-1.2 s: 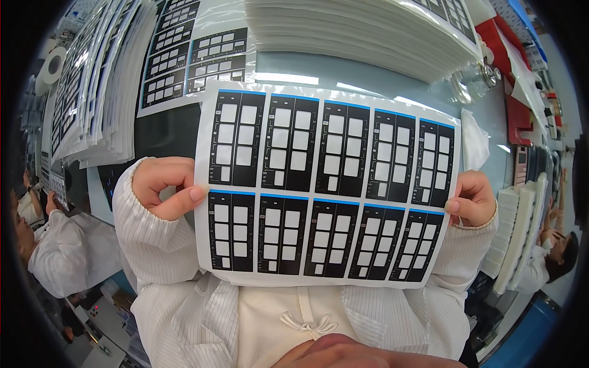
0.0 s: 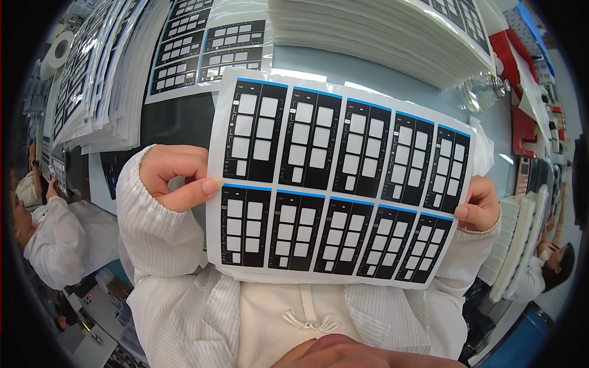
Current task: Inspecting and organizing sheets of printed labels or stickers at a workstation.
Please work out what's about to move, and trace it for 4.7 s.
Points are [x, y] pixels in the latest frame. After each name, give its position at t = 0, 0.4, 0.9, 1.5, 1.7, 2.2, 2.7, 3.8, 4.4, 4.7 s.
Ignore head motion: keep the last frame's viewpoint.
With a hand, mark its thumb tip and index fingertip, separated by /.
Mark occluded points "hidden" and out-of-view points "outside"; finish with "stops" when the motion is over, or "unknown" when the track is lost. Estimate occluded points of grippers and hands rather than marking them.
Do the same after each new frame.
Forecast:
sheet of black labels with blue stripes: [352, 195] [353, 199] [348, 196] [347, 198] [344, 199] [342, 199] [344, 197] [347, 197] [345, 172] [349, 176]
left hand: [212, 188]/[197, 196] [208, 190]/[198, 197] [223, 191]/[202, 199] [225, 192]/[206, 200] [226, 198]/[206, 203] [229, 198]/[208, 204] [231, 196]/[210, 201] [218, 202]/[199, 202] [208, 168]/[197, 179] [209, 175]/[197, 183]
right hand: [462, 211]/[458, 215] [460, 213]/[458, 220] [444, 210]/[448, 216] [371, 128]/[370, 120] [365, 127]/[366, 122] [374, 120]/[373, 116] [442, 121]/[439, 86] [444, 198]/[439, 194] [460, 175]/[460, 187] [469, 186]/[467, 192]

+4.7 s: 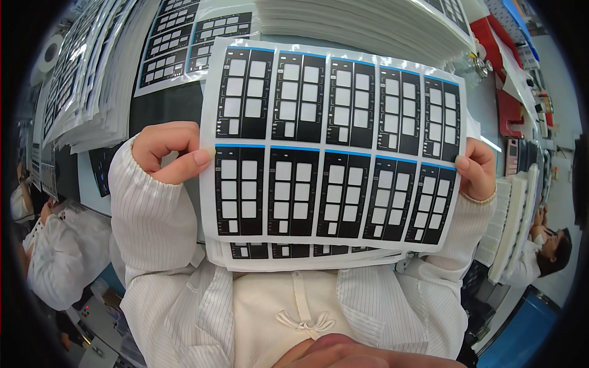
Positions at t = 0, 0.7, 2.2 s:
left hand: [206, 157]/[194, 168] [208, 164]/[197, 168] [182, 141]/[171, 158]
right hand: [461, 158]/[459, 165] [468, 169]/[466, 172] [443, 155]/[443, 169]

